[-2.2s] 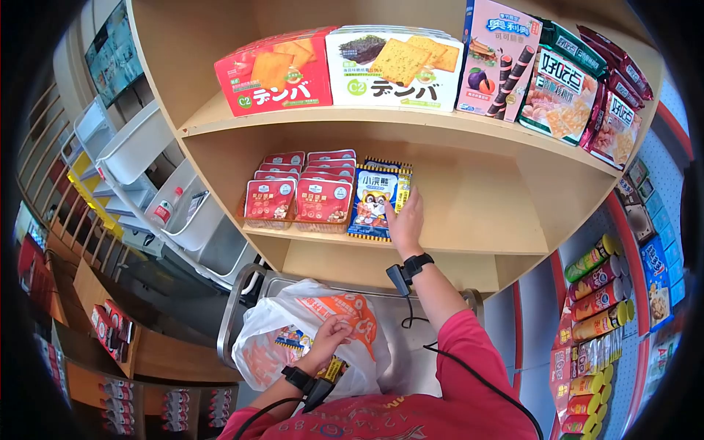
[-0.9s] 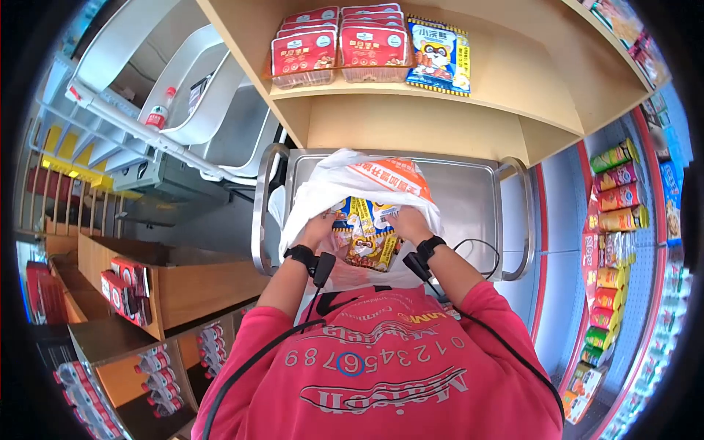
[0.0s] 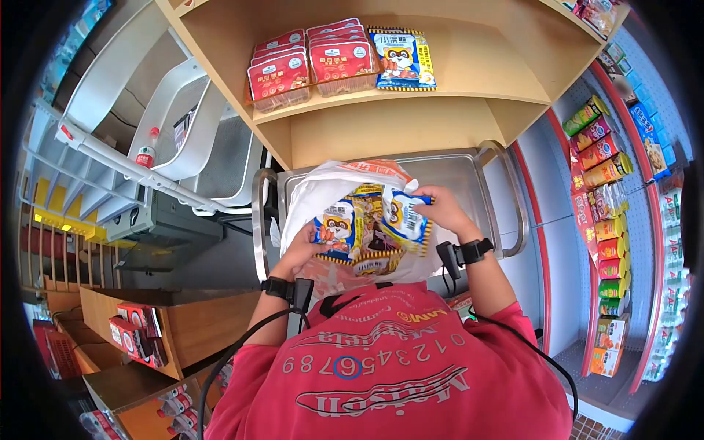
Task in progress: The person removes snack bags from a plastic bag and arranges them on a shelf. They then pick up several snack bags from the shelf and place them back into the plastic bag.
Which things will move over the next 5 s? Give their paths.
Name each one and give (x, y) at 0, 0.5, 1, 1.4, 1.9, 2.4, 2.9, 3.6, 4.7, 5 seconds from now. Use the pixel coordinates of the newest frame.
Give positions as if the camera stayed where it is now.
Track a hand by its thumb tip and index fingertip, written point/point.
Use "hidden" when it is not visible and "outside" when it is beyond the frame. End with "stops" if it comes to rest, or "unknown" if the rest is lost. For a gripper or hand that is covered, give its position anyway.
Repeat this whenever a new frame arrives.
blue raccoon snack bag: (337, 231) (354, 213) (385, 228) (388, 174) (433, 73) (411, 52) (407, 50) stops
blue raccoon snack bag: (404, 219) (417, 234) hidden hidden hidden hidden hidden hidden hidden hidden
left hand: (331, 248)/(330, 228) (330, 241)/(335, 211) (365, 233)/(365, 209) (379, 195)/(367, 173) (420, 91)/(398, 67) (424, 121)/(427, 90) (424, 113)/(420, 81) (418, 109)/(413, 79) (412, 109)/(414, 78) (410, 111)/(416, 80)
right hand: (415, 209)/(412, 199) (409, 225)/(402, 216) (369, 194)/(365, 186) (407, 168)/(418, 128) (442, 87)/(453, 60) (419, 67)/(436, 41) (420, 81)/(434, 54) (420, 60)/(429, 50) (422, 51)/(433, 43) (429, 51)/(439, 44)

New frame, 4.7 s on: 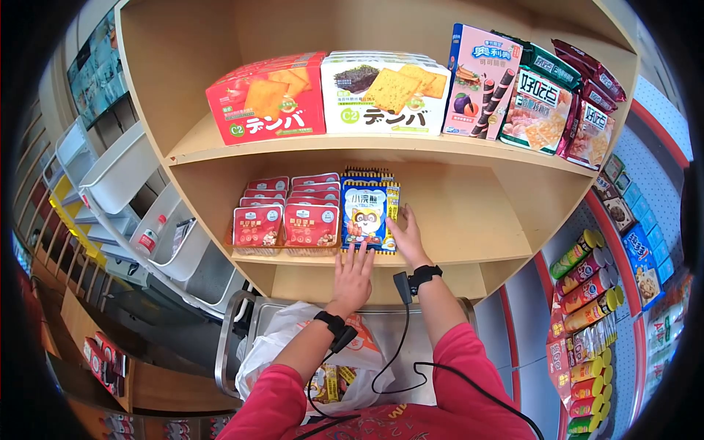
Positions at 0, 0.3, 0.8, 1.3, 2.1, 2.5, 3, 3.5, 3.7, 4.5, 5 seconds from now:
blue raccoon snack bag: hidden hidden hidden (313, 336) (313, 336) (302, 355) (327, 377) (340, 327) (360, 311) (372, 228) (370, 222)
left hand: (366, 280)/(371, 251) (362, 283)/(371, 255) (308, 330)/(309, 323) (278, 348)/(263, 320) (271, 377)/(274, 369) (259, 354)/(262, 349) (309, 367)/(322, 365) (321, 336)/(324, 323) (340, 319)/(339, 300) (376, 287)/(377, 261) (381, 282)/(376, 254)
right hand: (387, 220)/(405, 206) (394, 220)/(409, 209) (387, 295)/(392, 286) (325, 364)/(328, 341) (338, 358)/(342, 349) (325, 356)/(322, 353) (347, 362)/(348, 364) (357, 353)/(360, 335) (364, 341)/(368, 325) (385, 251)/(385, 243) (385, 248)/(403, 222)

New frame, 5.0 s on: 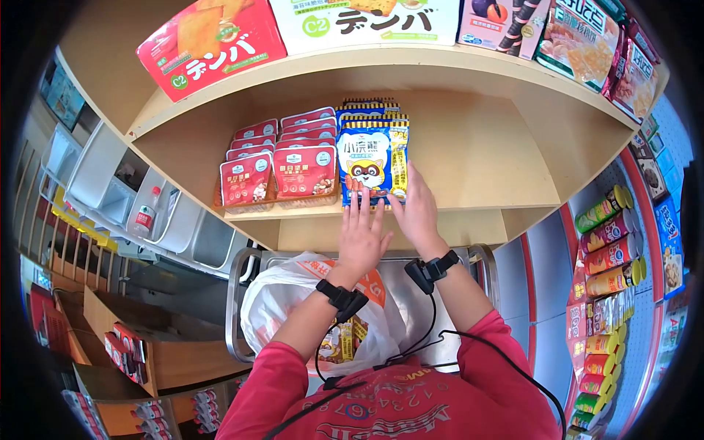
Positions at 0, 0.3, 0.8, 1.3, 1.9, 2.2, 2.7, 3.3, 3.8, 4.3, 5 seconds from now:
blue raccoon snack bag: (373, 163) (371, 159) (372, 158) (370, 161) (371, 160) (372, 163) (371, 192) stops
brown raccoon snack bag: (337, 340) (337, 340) (337, 340) (337, 340) (337, 340) (337, 340) (337, 340) (342, 337) (346, 325) (351, 328) (393, 328)
brown raccoon snack bag: hidden hidden hidden hidden hidden hidden (340, 305) (340, 305) hidden hidden (356, 306)
left hand: (390, 233)/(382, 201) (389, 229)/(381, 198) (384, 230)/(382, 196) (379, 232)/(381, 199) (371, 229)/(381, 200) (371, 235)/(380, 204) (285, 310)/(286, 304) (321, 339)/(317, 321) (326, 330)/(333, 317) (340, 300)/(347, 295) (342, 292)/(336, 279)
right hand: (393, 194)/(413, 161) (391, 196)/(407, 161) (388, 195)/(414, 157) (389, 194)/(405, 160) (385, 189)/(412, 157) (388, 185)/(416, 157) (360, 295)/(362, 290) (355, 337)/(361, 325) (356, 349)/(361, 344) (341, 350)/(349, 336) (384, 338)/(396, 332)

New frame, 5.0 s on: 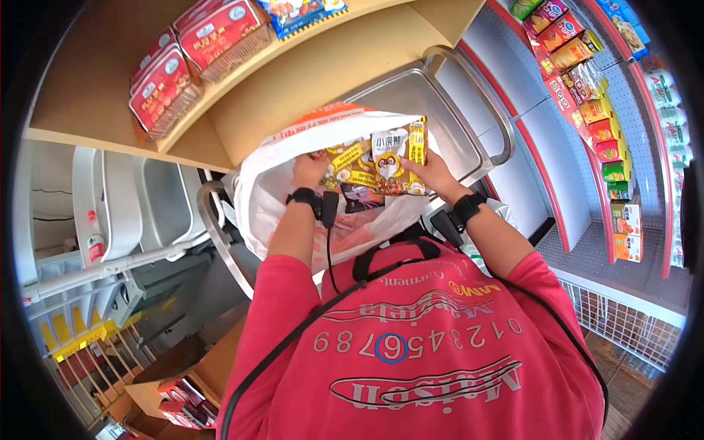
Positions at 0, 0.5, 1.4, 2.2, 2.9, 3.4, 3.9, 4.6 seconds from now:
brown raccoon snack bag: (398, 159) (362, 162) (299, 205) (285, 201) (297, 206) (329, 151) (350, 99) hidden
brown raccoon snack bag: (347, 165) (316, 171) hidden hidden hidden hidden hidden hidden
brown raccoon snack bag: hidden hidden (355, 171) (363, 187) (340, 199) (378, 145) (395, 90) outside
left hand: (324, 156)/(310, 150) (317, 175)/(312, 159) (293, 218)/(281, 206) (282, 225)/(273, 211) (309, 234)/(307, 208) (337, 163)/(334, 153) (361, 99)/(352, 83) outside
right hand: (403, 161)/(408, 153) (372, 162)/(367, 158) (374, 186)/(370, 166) (378, 151)/(368, 156) (378, 163)/(377, 150) (402, 159)/(401, 125) (414, 102)/(414, 72) outside

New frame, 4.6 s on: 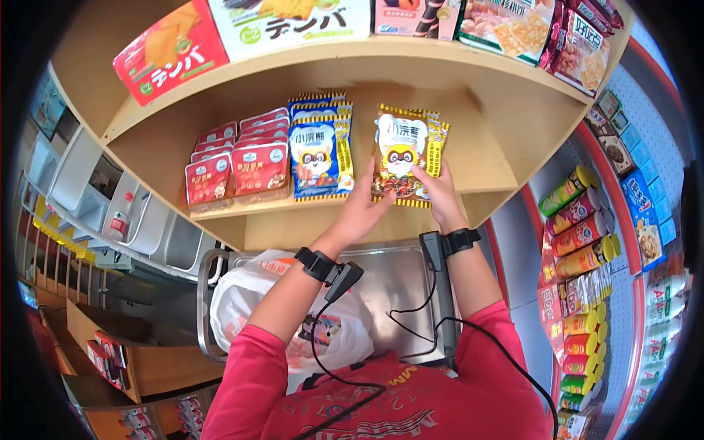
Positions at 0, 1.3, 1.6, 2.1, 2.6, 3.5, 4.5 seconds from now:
brown raccoon snack bag: (408, 157) (381, 147) (380, 146) (378, 148) stops
left hand: (391, 193)/(371, 161) (384, 185)/(379, 156) (382, 187)/(379, 158) (380, 188)/(371, 157) (381, 191)/(373, 160) (387, 219)/(387, 186) (378, 215)/(386, 183)
right hand: (413, 168)/(422, 154) (392, 153)/(411, 132) (394, 154)/(412, 134) (403, 150)/(416, 137) (409, 150)/(416, 139) (410, 150)/(412, 142) (403, 152)/(411, 139)

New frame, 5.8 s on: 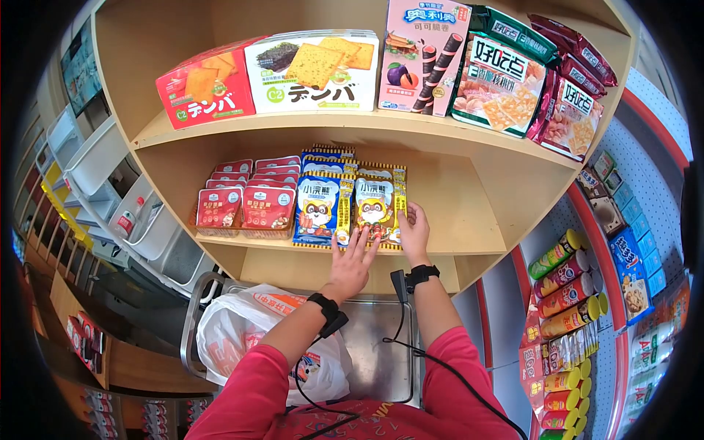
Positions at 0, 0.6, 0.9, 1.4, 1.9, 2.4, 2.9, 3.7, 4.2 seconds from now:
pink snack bags: hidden hidden hidden (259, 346) (259, 346) (270, 346) (256, 344) (223, 339) (228, 363)
black and red snack bag: hidden hidden hidden (289, 356) (289, 356) (294, 363) (284, 368) (264, 360) (312, 373)
left hand: (363, 265)/(377, 239) (362, 269)/(376, 241) (343, 293)/(348, 274) (242, 335)/(242, 329) (251, 333)/(249, 316) (270, 352)/(267, 331) (271, 357)/(272, 353) (220, 348)/(229, 333) (221, 364)/(230, 345)
right hand: (400, 212)/(408, 204) (401, 211)/(409, 204) (420, 212)/(426, 207) (301, 342)/(302, 341) (306, 329)/(316, 331) (308, 366)/(319, 356) (296, 370)/(301, 362) (293, 363)/(297, 350) (337, 372)/(337, 361)

